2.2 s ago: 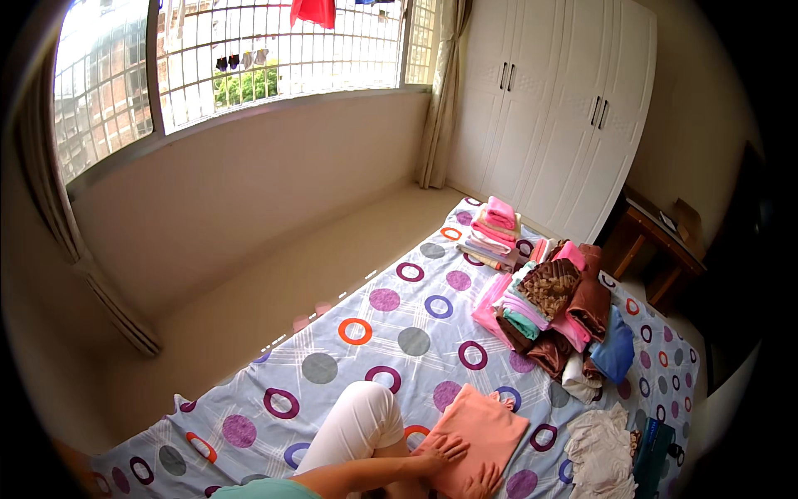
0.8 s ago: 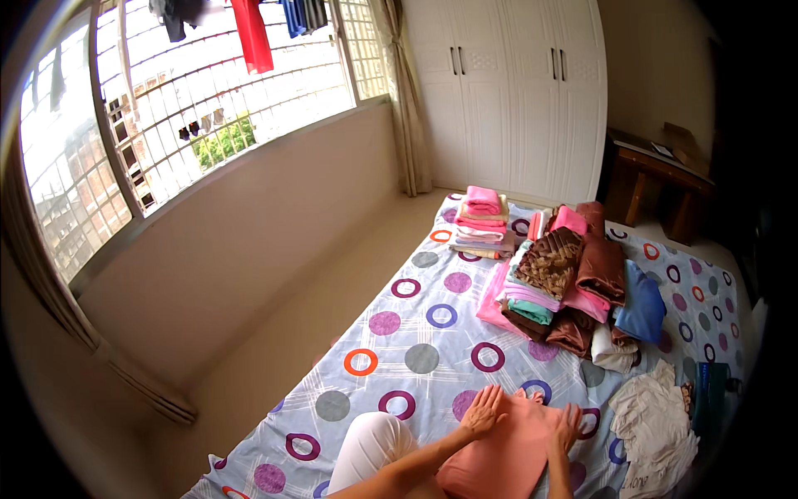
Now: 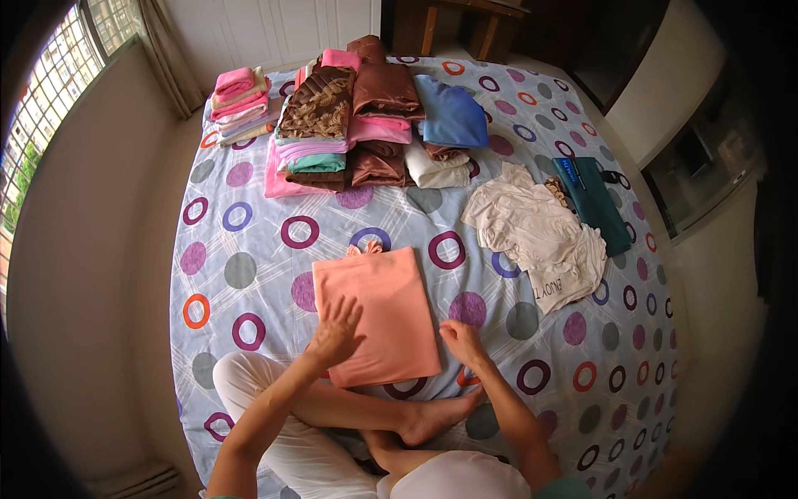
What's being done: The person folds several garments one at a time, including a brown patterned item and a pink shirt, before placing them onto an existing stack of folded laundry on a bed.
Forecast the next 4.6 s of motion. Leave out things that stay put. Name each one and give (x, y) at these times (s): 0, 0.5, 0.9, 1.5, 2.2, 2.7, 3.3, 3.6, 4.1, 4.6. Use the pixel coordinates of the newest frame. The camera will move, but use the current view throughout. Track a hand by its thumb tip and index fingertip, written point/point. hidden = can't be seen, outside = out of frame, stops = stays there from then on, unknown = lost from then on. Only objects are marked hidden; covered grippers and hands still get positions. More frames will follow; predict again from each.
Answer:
peach pink garment: (377, 317) (373, 313) (374, 305) (367, 336) (365, 318) stops
left hand: (362, 336)/(359, 302) (404, 377)/(393, 346) (361, 351)/(361, 347) (359, 384)/(363, 381) (326, 296)/(320, 293) (321, 340)/(313, 337) (317, 344)/(316, 346) (327, 330)/(321, 329) (374, 326)/(362, 304) (362, 311)/(333, 292)
right hand: (444, 328)/(443, 326) (419, 347)/(419, 348) (414, 359)/(419, 318) (438, 362)/(429, 360) (408, 284)/(412, 287) (427, 314)/(436, 305) (432, 317)/(433, 321) (432, 318)/(438, 309) (369, 322)/(365, 297) (403, 295)/(408, 272)

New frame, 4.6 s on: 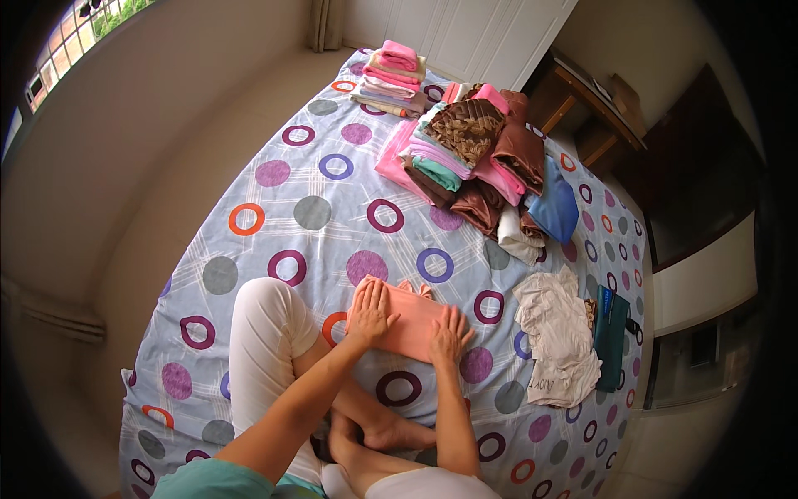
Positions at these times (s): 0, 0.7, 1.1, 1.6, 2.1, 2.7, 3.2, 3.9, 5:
left hand: (396, 314)/(383, 285) (401, 318)/(393, 289) (365, 280)/(368, 264) (370, 275)/(368, 274) (363, 288)/(354, 279) (342, 320)/(339, 314) (361, 315)/(360, 291) (383, 309)/(376, 280) (368, 301)/(369, 291)
right hand: (435, 323)/(450, 307) (411, 325)/(425, 305) (449, 319)/(462, 305) (451, 315)/(451, 316) (451, 334)/(464, 326) (437, 350)/(434, 355) (437, 348)/(445, 342) (421, 320)/(442, 307) (402, 332)/(399, 328)

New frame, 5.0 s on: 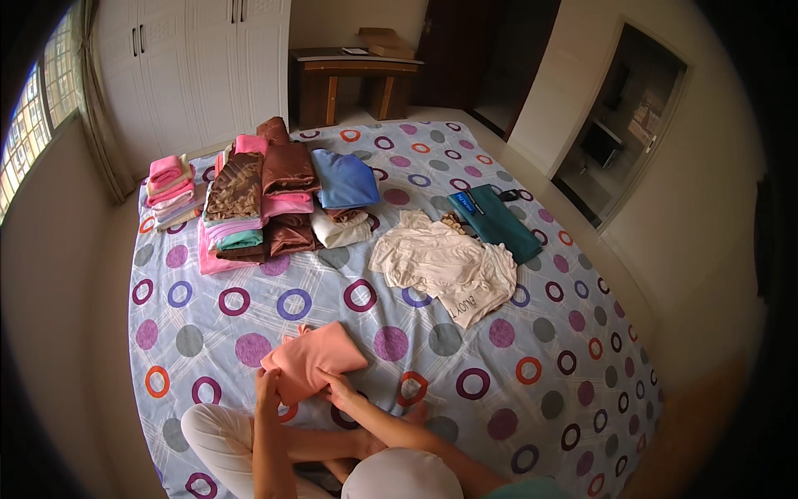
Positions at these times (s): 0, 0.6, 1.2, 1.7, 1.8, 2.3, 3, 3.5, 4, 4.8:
peach pink garment: (312, 359) (331, 361) (331, 358) (341, 372) (335, 369) (343, 324) (302, 175) (288, 174) stops
left hand: (277, 371)/(274, 362) (279, 359)/(311, 365) (293, 357)/(328, 361) (330, 373)/(333, 362) (328, 371)/(329, 360) (324, 365)/(302, 354) (351, 397)/(324, 368) (348, 397)/(320, 369) (352, 408)/(316, 369) (340, 408)/(302, 368)
right hand: (317, 370)/(317, 369) (343, 363)/(340, 346) (349, 361)/(340, 343) (362, 364)/(358, 348) (359, 370)/(356, 352) (361, 313)/(355, 295) (328, 183)/(331, 167) (320, 186)/(320, 179) (465, 289)/(468, 290) (446, 289)/(451, 286)

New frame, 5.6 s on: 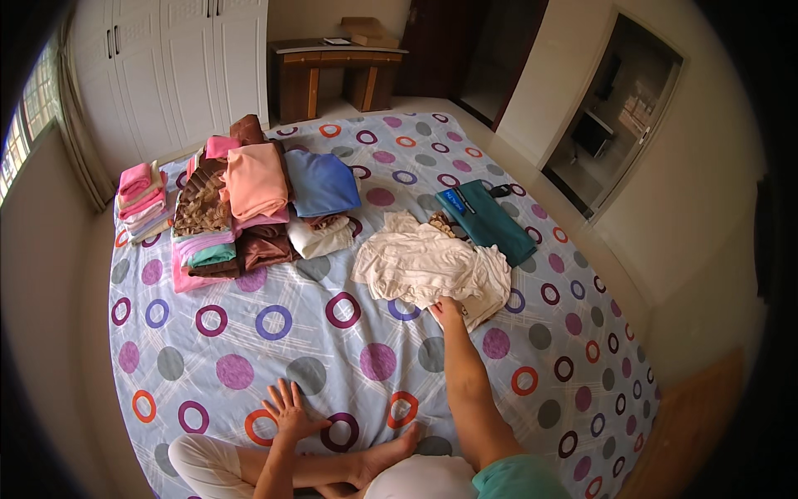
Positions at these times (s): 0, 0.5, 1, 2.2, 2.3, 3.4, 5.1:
white T-shirt with black lettering: (430, 267) (437, 267) (369, 331) (150, 475) (147, 468) (210, 436) (257, 435)
left hand: (330, 426)/(289, 385) (333, 425)/(291, 385) (312, 392)/(286, 365) (88, 321)/(92, 310) (78, 324)/(83, 317) (255, 419)/(262, 408) (242, 418)/(239, 420)
right hand: (438, 295)/(438, 294) (431, 251)/(434, 257) (295, 389)/(297, 384) (411, 228)/(416, 226) (416, 238)/(423, 237) (304, 419)/(284, 383) (566, 270)/(549, 260)

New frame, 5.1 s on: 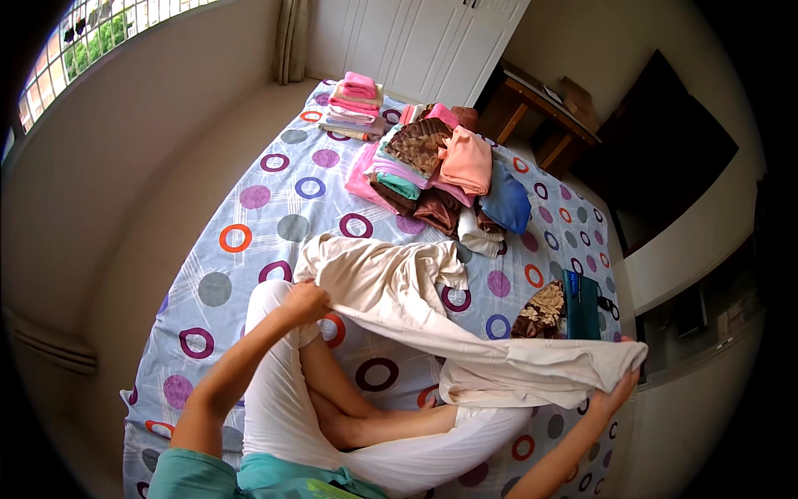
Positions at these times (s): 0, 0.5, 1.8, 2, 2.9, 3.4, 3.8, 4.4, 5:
white T-shirt with black lettering: (421, 312) (377, 299) (307, 282) (384, 191) (389, 295) (378, 298) (381, 295) (356, 324) (375, 303)
left hand: (329, 308)/(324, 308) (399, 355)/(398, 344) (157, 97)/(166, 93) (192, 52)/(198, 49) (216, 281)/(214, 278) (212, 296)/(208, 292) (212, 234)/(216, 234) (81, 143)/(88, 137) (322, 123)/(317, 138)
right hand: (633, 355)/(627, 343) (408, 349)/(404, 329) (470, 347)/(468, 333) (634, 230)/(634, 221) (539, 391)/(538, 377) (534, 406)/(530, 401) (554, 366)/(549, 364) (634, 378)/(625, 386) (539, 254)/(529, 250)

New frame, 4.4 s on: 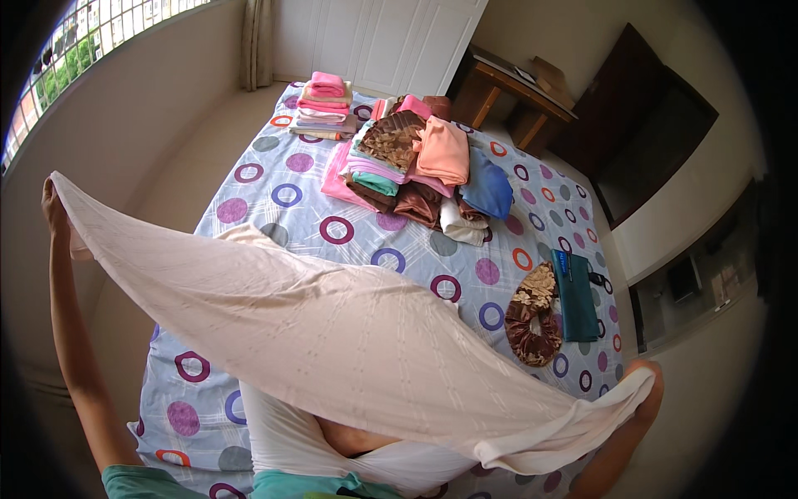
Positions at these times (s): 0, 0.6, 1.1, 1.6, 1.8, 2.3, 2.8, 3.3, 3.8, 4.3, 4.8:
white T-shirt with black lettering: (343, 337) (363, 307) (410, 277) (370, 295) (370, 298) (368, 306) (356, 314) (371, 309) (431, 162) (422, 196) (393, 238)
left hand: (57, 180)/(62, 172) (289, 131)/(286, 146) (418, 153)/(420, 173) (379, 307)/(382, 318) (370, 315)/(376, 329) (348, 374)/(353, 370) (354, 426)/(345, 427) (318, 318)/(308, 312) (309, 60)/(302, 59) (278, 82)/(292, 72) (327, 111)/(328, 108)
right hand: (634, 357)/(626, 366) (525, 240)/(515, 236) (542, 217)/(529, 210) (399, 328)/(392, 321) (375, 350)/(375, 331) (381, 361)/(379, 358) (393, 304)/(402, 296) (512, 251)/(509, 246) (655, 147)/(648, 145) (653, 195)/(643, 192) (563, 205)/(564, 209)

